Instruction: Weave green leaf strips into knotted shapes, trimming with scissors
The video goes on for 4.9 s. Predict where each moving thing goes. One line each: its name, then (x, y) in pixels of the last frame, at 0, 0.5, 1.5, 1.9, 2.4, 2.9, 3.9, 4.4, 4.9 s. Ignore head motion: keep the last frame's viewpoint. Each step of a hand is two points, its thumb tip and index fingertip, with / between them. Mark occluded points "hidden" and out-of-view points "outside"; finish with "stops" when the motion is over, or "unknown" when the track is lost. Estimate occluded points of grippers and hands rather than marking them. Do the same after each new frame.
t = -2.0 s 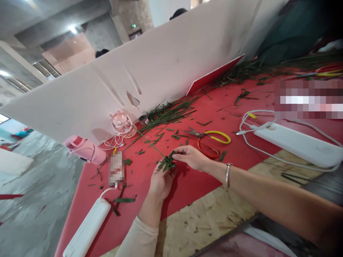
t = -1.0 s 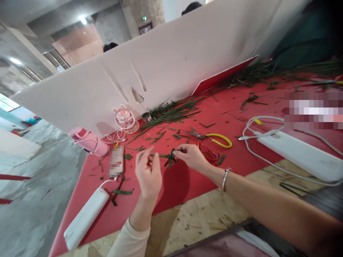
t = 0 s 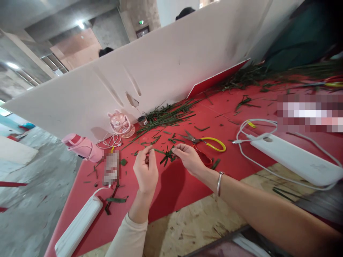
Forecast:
woven green leaf knot: (168, 155) (164, 160) (157, 161) (161, 161) (157, 159) (155, 159) (156, 160) stops
left hand: (152, 154)/(152, 149) (162, 162)/(157, 151) (158, 161)/(158, 162) (163, 162)/(166, 164) (158, 163)/(163, 164) (155, 161)/(159, 162) (157, 163)/(158, 160) stops
right hand: (172, 149)/(174, 153) (167, 156)/(171, 158) (164, 162)/(168, 167) (164, 164)/(164, 167) (163, 167)/(160, 168) (161, 167)/(163, 172) (159, 164)/(162, 156) (159, 163)/(162, 161) (159, 166)/(159, 165)

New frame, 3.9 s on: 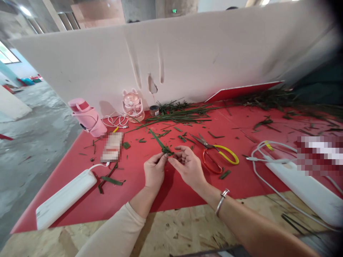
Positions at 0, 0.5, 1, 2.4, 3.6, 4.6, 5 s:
left hand: (167, 155)/(167, 152) (169, 155)/(171, 155) (170, 156)/(169, 154) (164, 155)/(166, 157) (171, 157)/(172, 159) (170, 157)/(170, 157) (168, 155)/(169, 158)
right hand: (171, 157)/(175, 149) (173, 156)/(174, 155) (170, 159)/(169, 158) (174, 157)/(173, 164) (180, 153)/(179, 152) (175, 159)/(174, 159) (173, 161)/(171, 162)

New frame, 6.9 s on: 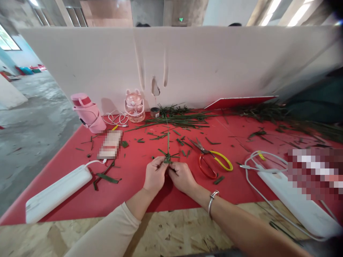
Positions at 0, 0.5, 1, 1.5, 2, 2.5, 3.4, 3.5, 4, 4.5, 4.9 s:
woven green leaf knot: (168, 159) (169, 155) (169, 153) (169, 156) (167, 159) (170, 156) (165, 155) stops
left hand: (169, 161)/(172, 162) (170, 160)/(172, 160) (167, 156)/(170, 164) (169, 158)/(171, 161) (168, 157)/(165, 162) (170, 159)/(171, 163) (168, 157)/(168, 157) stops
right hand: (171, 170)/(167, 175) (170, 163)/(169, 169) (170, 161)/(169, 169) (167, 163)/(165, 168) (166, 164)/(166, 174) (168, 162)/(167, 171) (173, 161)/(171, 164) (172, 160)/(170, 164) (169, 161)/(169, 167) (170, 160)/(171, 166) (168, 163)/(170, 170)

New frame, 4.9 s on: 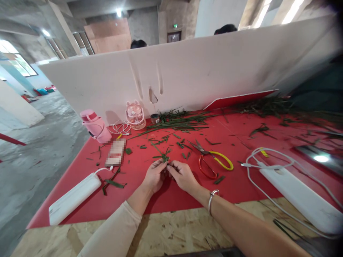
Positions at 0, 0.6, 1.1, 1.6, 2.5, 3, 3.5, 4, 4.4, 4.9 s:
woven green leaf knot: (165, 158) (163, 157) (162, 157) (165, 158) (169, 158) (175, 165) (170, 163) (164, 160) (162, 160) (165, 159)
left hand: (168, 162)/(167, 161) (166, 161)/(165, 159) (164, 159)/(167, 157) (167, 162)/(171, 163) (168, 162)/(171, 162) (173, 166)/(174, 160) (170, 165)/(173, 164) (168, 162)/(169, 160) (167, 162)/(168, 160) (168, 162)/(172, 163)
right hand: (168, 166)/(170, 173) (170, 166)/(170, 169) (165, 169)/(164, 168) (165, 168)/(167, 175) (172, 160)/(174, 160) (170, 164)/(173, 161) (169, 164)/(171, 164) (173, 159)/(173, 161) (169, 166)/(168, 169) (170, 166)/(169, 171)

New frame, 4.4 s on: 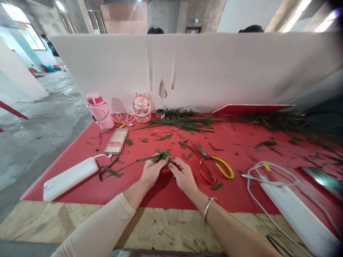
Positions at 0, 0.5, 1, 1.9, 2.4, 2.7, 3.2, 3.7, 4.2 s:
woven green leaf knot: (163, 156) (166, 156) (166, 156) (167, 156) (167, 156) (168, 158) (169, 157) (170, 154) (170, 153)
left hand: (168, 159)/(169, 157) (170, 159)/(173, 161) (168, 159)/(171, 161) (170, 160)/(170, 160) (168, 159)/(169, 165) (168, 160)/(169, 165) (169, 160)/(168, 166) (169, 159)/(171, 159) (167, 156)/(166, 155)
right hand: (169, 163)/(167, 166) (170, 164)/(169, 168) (168, 166)/(168, 172) (170, 165)/(169, 170) (172, 161)/(171, 163) (174, 160)/(171, 160) (176, 158)/(175, 160) (174, 157)/(174, 157) (177, 155)/(176, 153)

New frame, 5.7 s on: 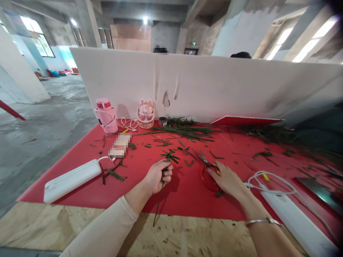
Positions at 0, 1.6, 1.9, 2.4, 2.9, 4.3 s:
red and yellow scissors: (210, 168) (189, 187) (192, 189) (191, 187) (200, 168) (208, 168)
left hand: (169, 161)/(167, 164) (168, 161)/(167, 171) (166, 159)/(163, 171) (167, 161)/(165, 173) (172, 162)/(170, 162) (172, 163)/(164, 156)
right hand: (210, 169)/(214, 161) (183, 181)/(179, 181) (184, 185)/(183, 189) (183, 180)/(183, 184) (201, 172)/(201, 165) (178, 166)/(177, 161)

